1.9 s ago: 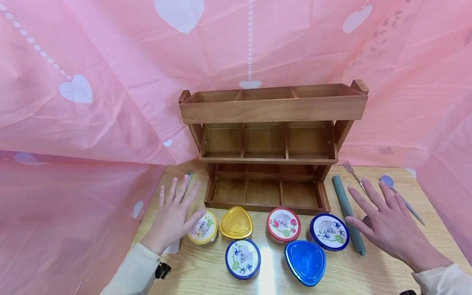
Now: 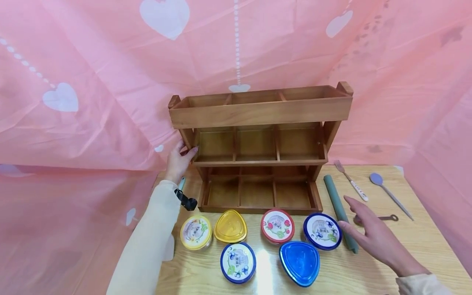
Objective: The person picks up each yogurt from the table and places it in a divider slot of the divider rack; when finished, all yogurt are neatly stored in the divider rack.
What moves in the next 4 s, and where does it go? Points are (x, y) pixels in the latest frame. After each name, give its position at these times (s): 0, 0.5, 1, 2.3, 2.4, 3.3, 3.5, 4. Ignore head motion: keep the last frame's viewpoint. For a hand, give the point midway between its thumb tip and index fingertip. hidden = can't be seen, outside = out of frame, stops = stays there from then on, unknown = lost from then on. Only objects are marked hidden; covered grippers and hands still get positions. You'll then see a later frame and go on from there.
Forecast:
round yogurt cup with dark blue rimmed lid: (322, 232) (322, 232) (322, 232) (321, 231) (321, 231) (320, 199) (316, 192) (301, 189)
right hand: (350, 208) (345, 212) (341, 221) (331, 230) (331, 230) (333, 197) (329, 190) (313, 186)

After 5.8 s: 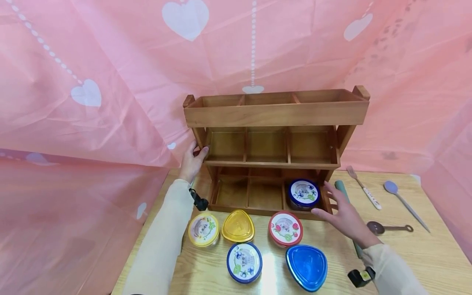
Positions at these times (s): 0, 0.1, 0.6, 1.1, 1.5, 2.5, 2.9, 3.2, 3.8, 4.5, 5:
yogurt cup with blue triangular lid: (307, 266) (307, 266) (307, 266) (307, 266) (305, 266) (306, 267) (311, 268) (315, 260) (313, 221) (294, 193) (283, 190)
right hand: (326, 193) (328, 195) (331, 226) (318, 250) (315, 258) (316, 264) (322, 262) (329, 252) (330, 219) (308, 191) (297, 187)

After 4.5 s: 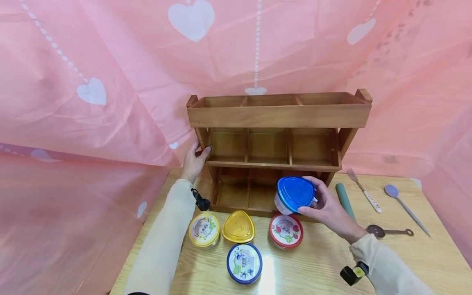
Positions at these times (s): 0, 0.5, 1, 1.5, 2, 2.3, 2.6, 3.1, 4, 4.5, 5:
yogurt cup with blue triangular lid: (295, 194) (284, 191) (277, 188) (271, 190) stops
right hand: (309, 192) (298, 188) (289, 184) (281, 186) (279, 187) (279, 187) (282, 187) (293, 188) (305, 216) (304, 228) (299, 231)

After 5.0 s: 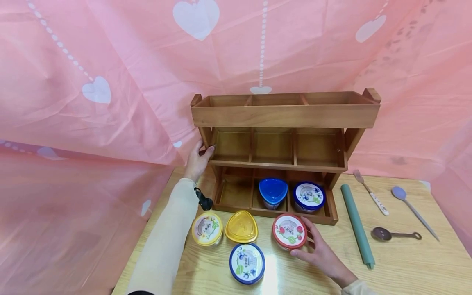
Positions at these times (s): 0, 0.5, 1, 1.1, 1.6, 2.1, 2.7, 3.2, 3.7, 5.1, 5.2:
round yogurt cup with red rimmed lid: (289, 231) (289, 231) (289, 231) (289, 231) (289, 233) (291, 230) (282, 212) (261, 194) (243, 188) (234, 187) (233, 187)
right hand: (303, 232) (302, 233) (301, 232) (301, 232) (301, 233) (304, 229) (296, 211) (274, 196) (255, 188) (245, 185) (245, 186)

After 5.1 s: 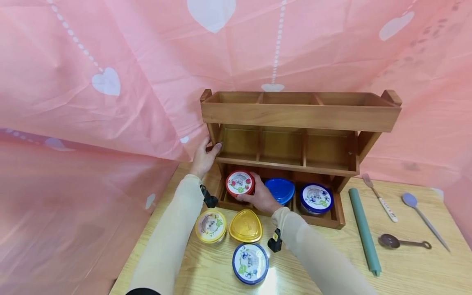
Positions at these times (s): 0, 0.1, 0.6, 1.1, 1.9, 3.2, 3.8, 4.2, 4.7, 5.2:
yogurt cup with yellow triangular lid: (246, 227) (246, 227) (246, 227) (246, 227) (246, 227) (245, 227) (244, 226) (245, 221) (254, 211) (287, 181)
right hand: (251, 184) (251, 185) (249, 189) (251, 187) (255, 195) (253, 222) (253, 221) (255, 217) (264, 208) (303, 180)

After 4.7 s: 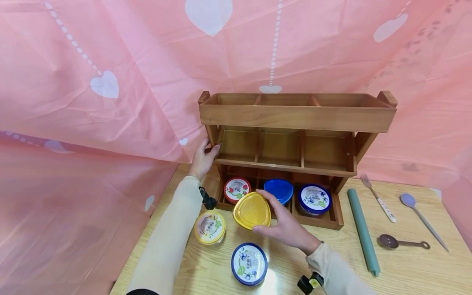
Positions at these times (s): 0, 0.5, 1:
yogurt cup with yellow triangular lid: (252, 211) (285, 182) (333, 156)
right hand: (262, 209) (300, 181) (347, 157)

